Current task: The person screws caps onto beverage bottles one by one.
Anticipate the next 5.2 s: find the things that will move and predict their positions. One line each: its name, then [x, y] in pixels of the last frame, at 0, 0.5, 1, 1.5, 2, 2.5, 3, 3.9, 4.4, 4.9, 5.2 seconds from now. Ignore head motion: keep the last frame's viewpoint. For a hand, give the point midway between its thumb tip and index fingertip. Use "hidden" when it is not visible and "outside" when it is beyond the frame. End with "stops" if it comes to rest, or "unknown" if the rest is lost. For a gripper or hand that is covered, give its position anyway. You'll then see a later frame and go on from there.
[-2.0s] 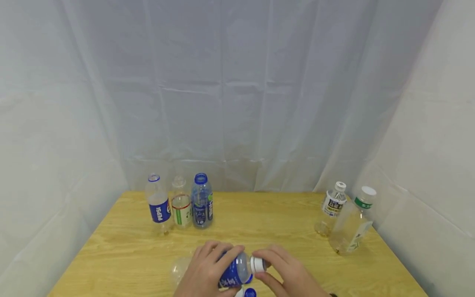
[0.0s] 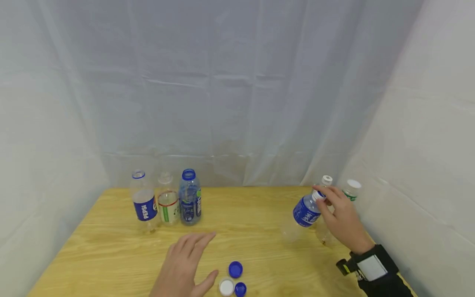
clear water bottle with blue label: [304, 216] [313, 214] stops
left hand: [213, 248] [207, 250] [207, 250] [206, 250] [205, 250] [202, 249] [200, 248] [179, 229] [166, 216] [150, 201] [138, 192]
right hand: [306, 193] [312, 188] [310, 189] [309, 189] [296, 193] [271, 211] [254, 227] [242, 246] [236, 254] [233, 262] [231, 267]

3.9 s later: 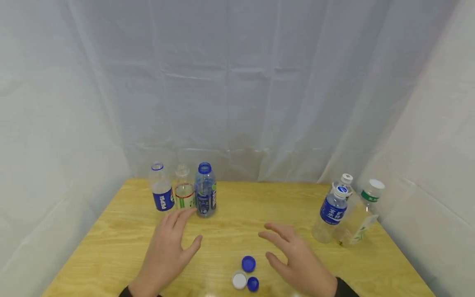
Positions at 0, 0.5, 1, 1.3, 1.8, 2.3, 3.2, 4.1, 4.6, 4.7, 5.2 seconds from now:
Pepsi bottle: [163, 194] [163, 194] [163, 194] [163, 194] [163, 194] [163, 192] [160, 193] [173, 217] [185, 233] [186, 236] [192, 244]
left hand: [194, 221] [182, 208] [167, 193] [156, 184] [154, 178] [158, 177] [155, 179] [174, 205] [185, 221] [187, 223] [192, 231]
right hand: [255, 242] [249, 249] [246, 257] [244, 262] [242, 270] [239, 276] [240, 276] [240, 279] [241, 283] stops

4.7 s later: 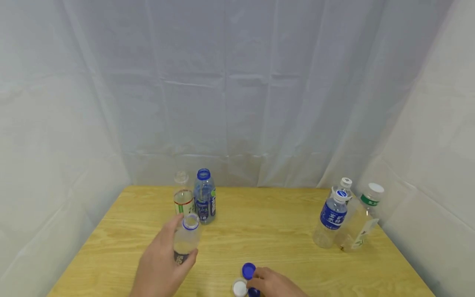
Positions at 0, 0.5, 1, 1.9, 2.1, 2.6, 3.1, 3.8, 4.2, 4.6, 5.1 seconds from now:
Pepsi bottle: [185, 243] [190, 251] [197, 258] [210, 265] [213, 266] [214, 270] [216, 273] [219, 275] stops
small dark blue cap: [254, 291] [255, 293] [259, 290] [261, 270] [260, 267] [257, 261] [254, 256] [252, 260] [253, 260] [257, 264] [255, 260]
left hand: [186, 230] [191, 237] [198, 244] [212, 252] [214, 254] [219, 257] [223, 261] [226, 266] stops
right hand: [241, 291] [244, 293] [245, 288] [249, 270] [248, 265] [250, 264] [243, 251] [239, 258] [242, 261] [250, 265] [243, 255]

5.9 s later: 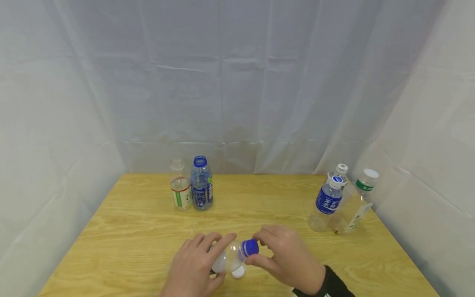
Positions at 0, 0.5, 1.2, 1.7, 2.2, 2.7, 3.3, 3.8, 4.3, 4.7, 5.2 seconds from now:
Pepsi bottle: [220, 261] [220, 261] [221, 262] [220, 261] [220, 261] [221, 263] [220, 262] [222, 263] [234, 261] [265, 243] [317, 226]
small dark blue cap: [252, 247] [252, 248] [254, 249] [252, 250] [251, 250] [252, 250] [251, 248] [252, 249] [267, 241] [297, 222] [340, 203]
left hand: [226, 252] [227, 252] [228, 252] [227, 251] [227, 252] [229, 253] [228, 252] [230, 252] [237, 252] [232, 250] [224, 247]
right hand: [241, 249] [244, 248] [245, 251] [242, 249] [240, 248] [241, 249] [240, 246] [239, 244] [252, 237] [281, 218] [325, 201]

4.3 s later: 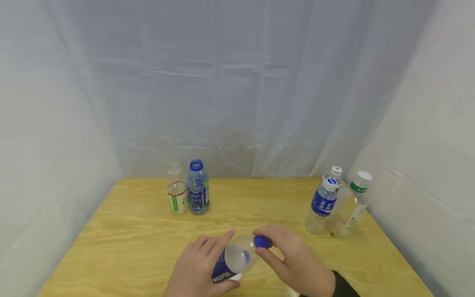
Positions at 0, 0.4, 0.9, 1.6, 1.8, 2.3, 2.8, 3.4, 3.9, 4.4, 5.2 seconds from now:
Pepsi bottle: [229, 263] [260, 244] [312, 227] [334, 223] [335, 221] stops
small dark blue cap: [262, 242] [291, 223] [334, 204] [352, 196] [352, 193] stops
left hand: [233, 254] [228, 253] [220, 250] [210, 247] [208, 247] [207, 247] [206, 247] [206, 246] [206, 247] [202, 241] [168, 193]
right hand: [248, 239] [277, 220] [319, 202] [337, 193] [338, 191] [337, 189] [337, 188] [301, 199] [267, 216] [247, 237] [238, 250]

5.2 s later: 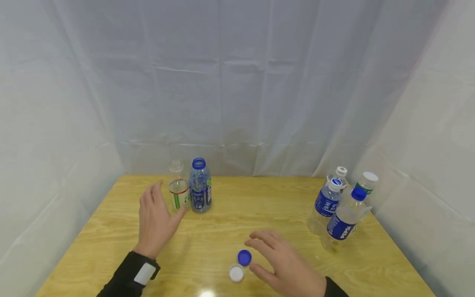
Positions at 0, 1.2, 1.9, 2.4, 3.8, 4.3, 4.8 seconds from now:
clear bottle with red and green label: [178, 188] [178, 187] [171, 190] [179, 203] [196, 255] [200, 261] [201, 262]
left hand: [170, 192] [173, 185] [168, 188] [176, 202] [193, 249] [196, 256] [198, 257]
right hand: [240, 251] [240, 256] [238, 257] [238, 256] [235, 261] [228, 265] [223, 272]

